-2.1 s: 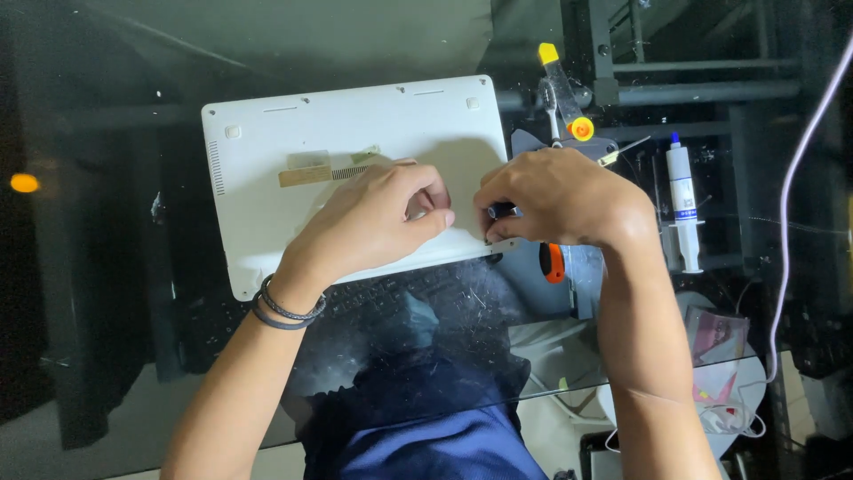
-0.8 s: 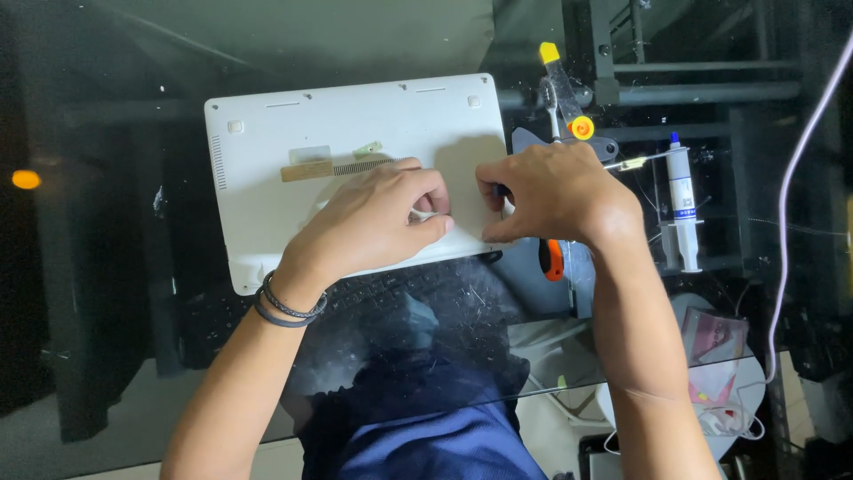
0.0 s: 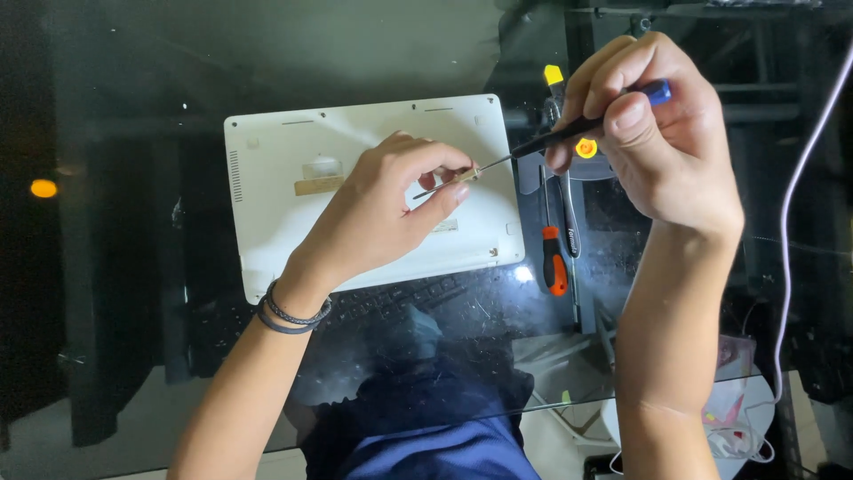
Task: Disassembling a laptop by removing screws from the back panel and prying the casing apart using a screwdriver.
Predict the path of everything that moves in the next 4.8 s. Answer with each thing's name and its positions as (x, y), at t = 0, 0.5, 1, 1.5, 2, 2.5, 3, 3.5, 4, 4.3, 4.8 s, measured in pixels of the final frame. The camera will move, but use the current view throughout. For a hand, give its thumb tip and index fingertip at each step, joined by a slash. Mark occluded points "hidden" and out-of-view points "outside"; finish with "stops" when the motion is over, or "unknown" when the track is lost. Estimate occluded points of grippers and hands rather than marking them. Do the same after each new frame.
black screwdriver with blue cap: (544, 141) (536, 148) (509, 124) (506, 138) (508, 138) (522, 92) (428, 184) (512, 239) (509, 257) (505, 256) (506, 249)
left hand: (463, 191)/(468, 180) (460, 174)/(459, 173) (406, 126)/(408, 137) (428, 151)/(438, 154) (413, 144)/(414, 164) (330, 75)/(341, 77) (433, 137)/(432, 159) (502, 261)/(497, 265) (479, 269)/(487, 267) (474, 266)/(480, 265) (472, 264)/(479, 260)
right hand: (621, 109)/(604, 106) (573, 117)/(586, 119) (549, 119)/(552, 98) (550, 105)/(531, 116) (555, 106)/(534, 122) (588, 62)/(558, 79) (466, 129)/(439, 137) (536, 232)/(532, 225) (529, 259)/(528, 253) (522, 258)/(526, 254) (518, 257)/(521, 250)

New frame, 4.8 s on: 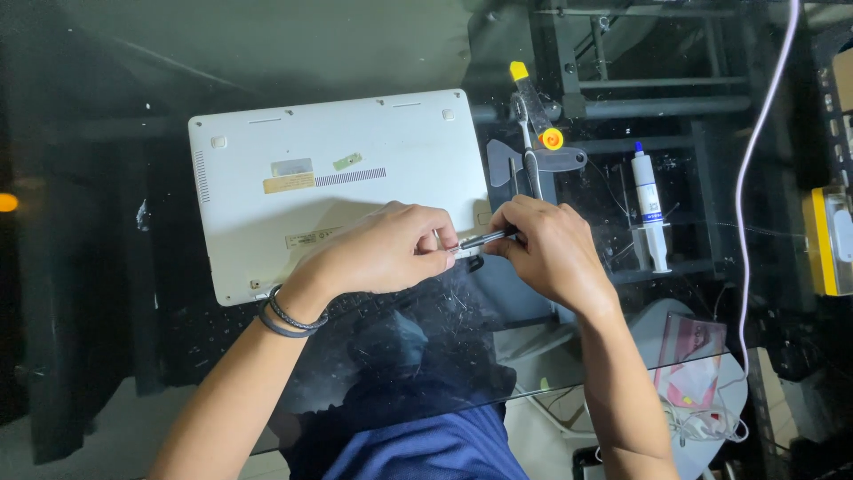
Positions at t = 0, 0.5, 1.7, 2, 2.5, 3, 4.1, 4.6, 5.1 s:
black screwdriver with blue cap: (477, 240) (480, 235) (522, 169) (506, 172) (496, 133) (347, 198) (345, 176) (343, 176) (302, 267)
left hand: (443, 254)/(450, 252) (436, 244)/(444, 245) (423, 207)/(429, 189) (427, 187)/(426, 184) (294, 123)/(302, 139) (272, 183)/(272, 188) (283, 166)/(293, 171) (279, 160)/(297, 164) (225, 199)/(241, 203)
right hand: (489, 247)/(492, 240) (495, 246)/(493, 238) (581, 167)/(576, 159) (561, 168)/(560, 158) (611, 54)/(563, 78) (268, 184)/(250, 171) (306, 151)/(286, 150) (298, 155)/(289, 152) (250, 287)/(227, 297)

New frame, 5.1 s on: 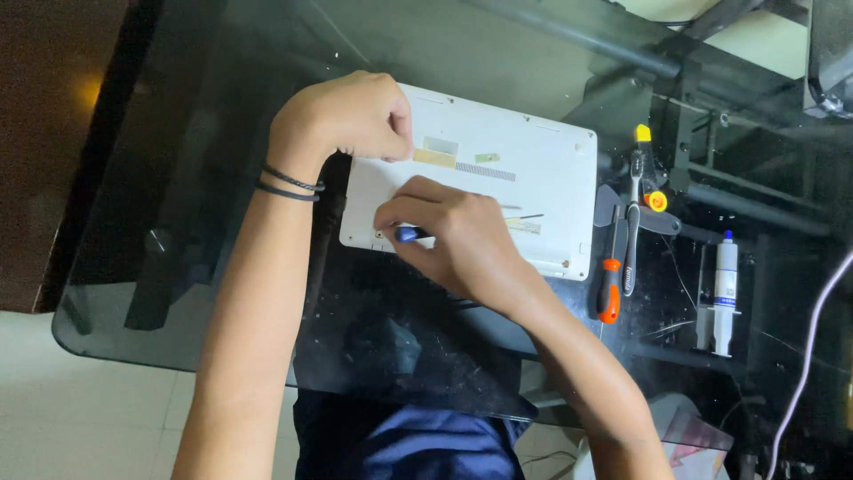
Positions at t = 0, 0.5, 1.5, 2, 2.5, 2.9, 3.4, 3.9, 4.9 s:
black screwdriver with blue cap: (453, 227) (418, 234) (420, 232) (429, 258) (432, 267) (412, 249) (416, 251) (414, 240) (426, 247)
right hand: (398, 229)/(383, 230) (362, 242)/(350, 237) (371, 235)/(352, 233) (357, 259)/(370, 280) (369, 259)/(373, 276) (361, 235)/(346, 245) (367, 239)/(349, 246) (374, 227)/(354, 233) (374, 222)/(362, 244)

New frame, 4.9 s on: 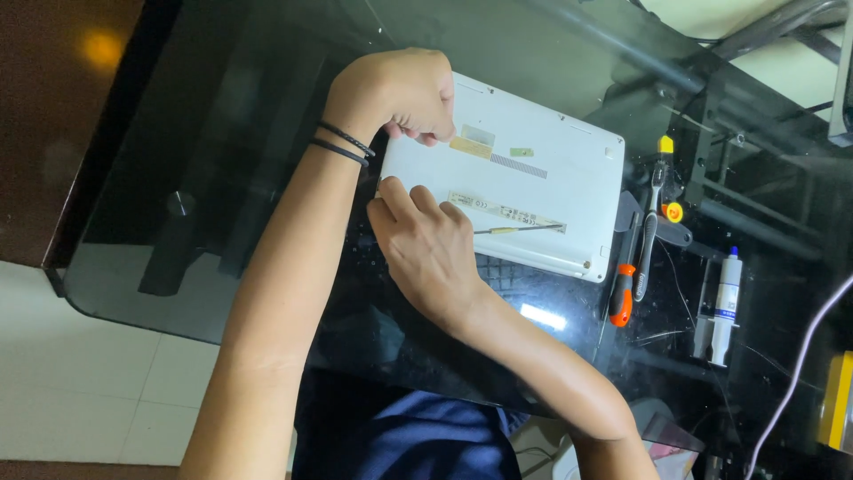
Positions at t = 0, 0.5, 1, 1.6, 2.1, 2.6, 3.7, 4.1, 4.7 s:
black screwdriver with blue cap: (460, 235) (451, 211) (447, 203) (449, 202) (456, 203) (590, 15) outside outside outside
left hand: (432, 136)/(427, 145) (430, 136)/(425, 145) (435, 135)/(426, 146) (431, 134)/(426, 145) (427, 130)/(425, 142) (408, 69)/(409, 48) (410, 53)/(416, 59) (407, 50)/(419, 59) outside
right hand: (409, 205)/(396, 226) (380, 211)/(387, 191) (390, 208)/(385, 192) (385, 208)/(385, 191) (385, 215)/(397, 201) outside outside outside outside

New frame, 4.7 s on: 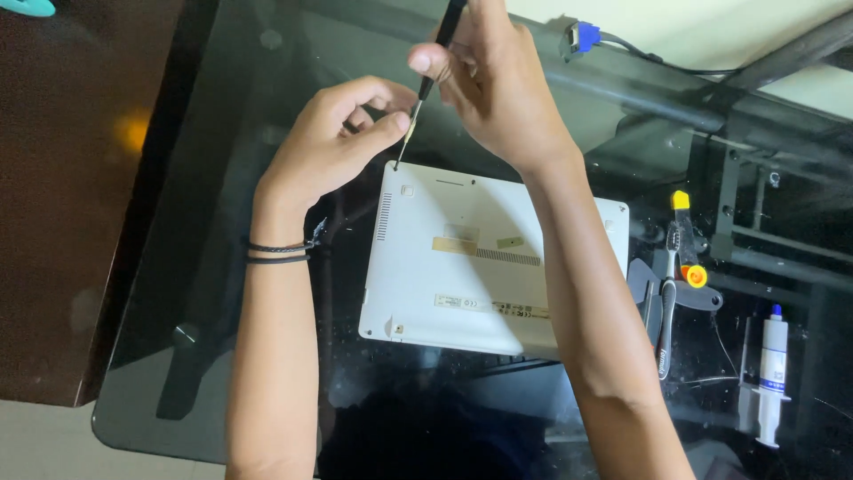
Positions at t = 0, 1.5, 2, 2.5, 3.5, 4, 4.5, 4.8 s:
black screwdriver with blue cap: (426, 85) (415, 89) (419, 89) (418, 92) (541, 110) (538, 113) (538, 114) (528, 110)
left hand: (402, 122)/(414, 111) (439, 69)/(444, 81) (421, 72)/(444, 87) (420, 77)/(447, 82) (514, 132)/(518, 132) (514, 128)/(516, 125) (517, 129)/(515, 125) (530, 125)/(520, 119)
right hand: (418, 48)/(448, 30) (419, 24)/(450, 62) unknown

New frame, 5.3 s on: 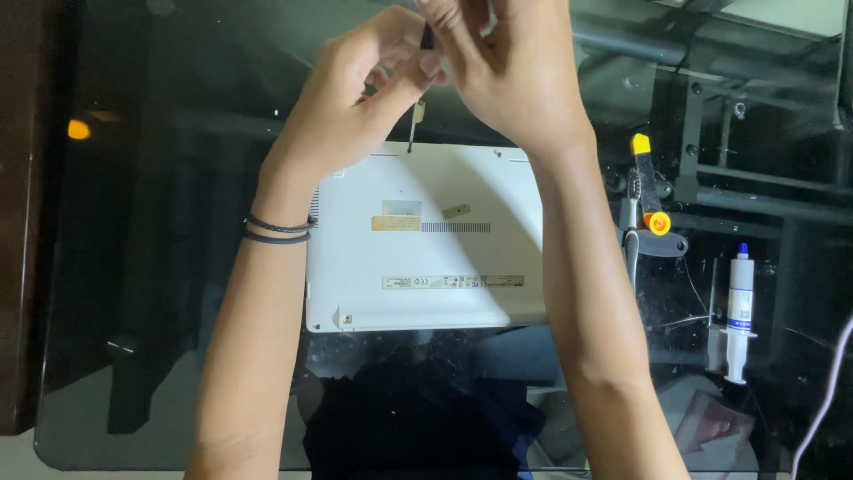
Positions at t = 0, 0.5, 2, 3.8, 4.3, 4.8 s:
black screwdriver with blue cap: (425, 60) (461, 58) (439, 57) (453, 46) (454, 47) (481, 45)
left hand: (434, 68)/(439, 58) (461, 56)/(495, 56) (440, 53)/(462, 54) (449, 38)/(474, 49) (458, 48)/(473, 51) (478, 67)/(497, 57)
right hand: outside/(466, 30) outside/(491, 20) (454, 1)/(464, 35) unknown

